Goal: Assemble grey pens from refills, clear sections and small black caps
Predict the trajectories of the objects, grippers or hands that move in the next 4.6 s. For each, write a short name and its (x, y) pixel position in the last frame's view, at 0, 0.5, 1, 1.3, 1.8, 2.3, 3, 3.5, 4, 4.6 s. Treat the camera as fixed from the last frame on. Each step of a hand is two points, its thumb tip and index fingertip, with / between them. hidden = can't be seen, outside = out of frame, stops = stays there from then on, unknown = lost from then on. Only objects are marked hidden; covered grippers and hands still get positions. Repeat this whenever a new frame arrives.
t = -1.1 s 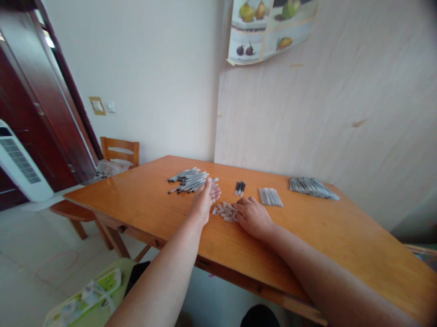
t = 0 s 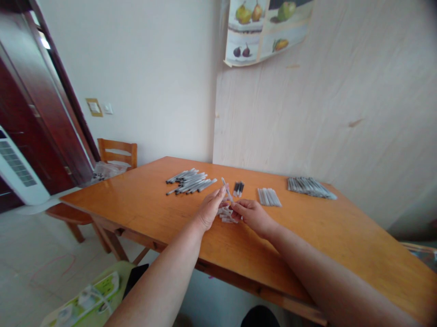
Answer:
grey pen barrel: (227, 191) (222, 190) (222, 192) stops
left hand: (224, 189)/(229, 186) (226, 193)/(226, 192) (228, 192)/(226, 195) stops

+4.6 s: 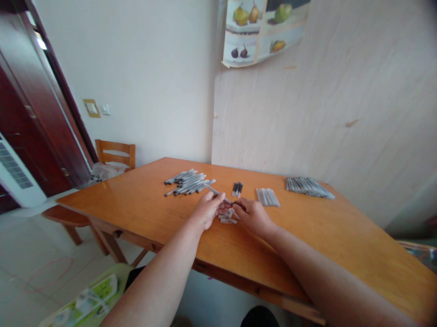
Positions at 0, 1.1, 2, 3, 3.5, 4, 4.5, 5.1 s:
grey pen barrel: (217, 193) (217, 194) (213, 194) (216, 195) (217, 195) (219, 196) (204, 189) (200, 189)
small black cap: (231, 204) (232, 205) (255, 203) (256, 211) hidden hidden hidden hidden
black ink refill: hidden hidden hidden hidden hidden (232, 204) (226, 197) (244, 190)
left hand: (227, 194)/(223, 197) (226, 194)/(223, 198) (221, 192)/(219, 197) (222, 193)/(219, 197) (225, 194)/(222, 197) (227, 196)/(224, 199) (211, 187)/(209, 190) (208, 189)/(207, 192)
right hand: (235, 207)/(235, 212) (235, 207)/(234, 212) (257, 203)/(256, 206) (257, 211)/(255, 210) (245, 205)/(244, 209) (237, 207)/(237, 211) (244, 207)/(244, 211) (255, 200)/(257, 204)

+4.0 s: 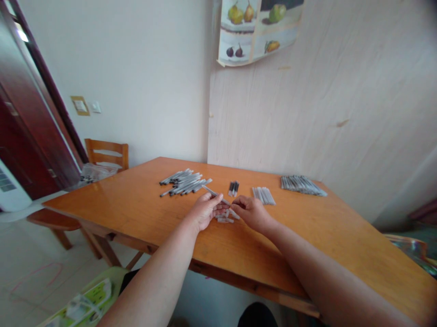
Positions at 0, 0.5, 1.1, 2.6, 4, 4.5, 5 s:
grey pen barrel: (216, 195) (199, 189) (193, 189) (194, 190) (267, 188) (268, 195) (269, 195)
black ink refill: (229, 203) (223, 197) (241, 189) (235, 186) (237, 189) stops
left hand: (224, 196)/(221, 198) (207, 186)/(205, 190) (204, 189)/(204, 192) (207, 189)/(206, 194) stops
right hand: (233, 206)/(233, 211) (241, 206)/(241, 210) (252, 199)/(253, 203) (231, 191)/(235, 193) (272, 194)/(274, 200) stops

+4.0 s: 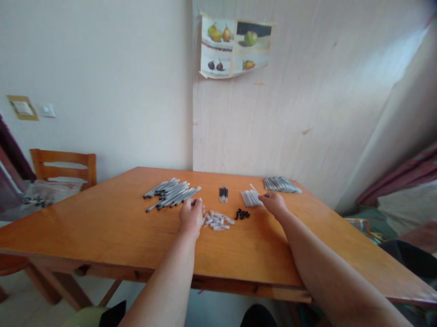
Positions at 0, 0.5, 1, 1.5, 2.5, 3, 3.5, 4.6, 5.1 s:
grey pen barrel: hidden hidden hidden hidden hidden hidden (180, 198) (200, 192) (222, 193)
clear pen cap: hidden hidden hidden hidden hidden hidden hidden (212, 186) (238, 196)
left hand: (202, 199)/(200, 203) (201, 199)/(199, 202) (201, 199)/(199, 202) (200, 200)/(199, 202) (183, 204)/(183, 200) (188, 205)/(185, 204) (189, 204)/(186, 204) (192, 200)/(192, 199) (215, 191)/(211, 191)
right hand: (259, 196)/(262, 202) (258, 202)/(261, 204) (259, 199)/(261, 204) (268, 199)/(265, 202) (260, 187)/(259, 195) (258, 187)/(258, 195) (257, 187)/(257, 194) (251, 190)/(248, 192) (240, 197)/(237, 199)

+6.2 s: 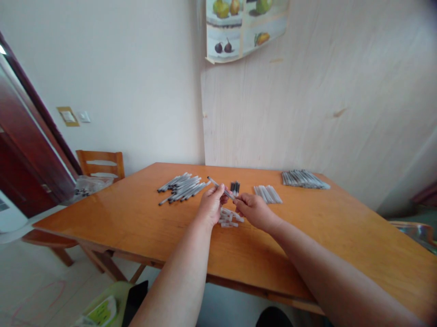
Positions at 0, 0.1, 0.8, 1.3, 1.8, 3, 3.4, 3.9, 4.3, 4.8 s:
grey pen barrel: (221, 187) (220, 187) (213, 187) (209, 187) (207, 185) (214, 192) (216, 186) (223, 187) stops
clear pen cap: (235, 199) (234, 199) (235, 199) (237, 208) (236, 209) hidden hidden hidden hidden hidden
small black cap: (208, 178) (207, 177) hidden hidden (198, 177) (213, 194) (223, 197) (233, 199) stops
left hand: (225, 184)/(226, 189) (225, 184)/(225, 189) (216, 181)/(215, 189) (211, 181)/(211, 187) (215, 181)/(214, 186) (215, 185)/(215, 184) (221, 189)/(213, 179) (229, 190)/(224, 187) stops
right hand: (235, 201)/(237, 209) (234, 201)/(236, 209) (236, 202)/(238, 208) (238, 207)/(237, 211) (238, 209)/(240, 211) (240, 208)/(235, 204) (240, 204)/(237, 204) (235, 202)/(236, 210) stops

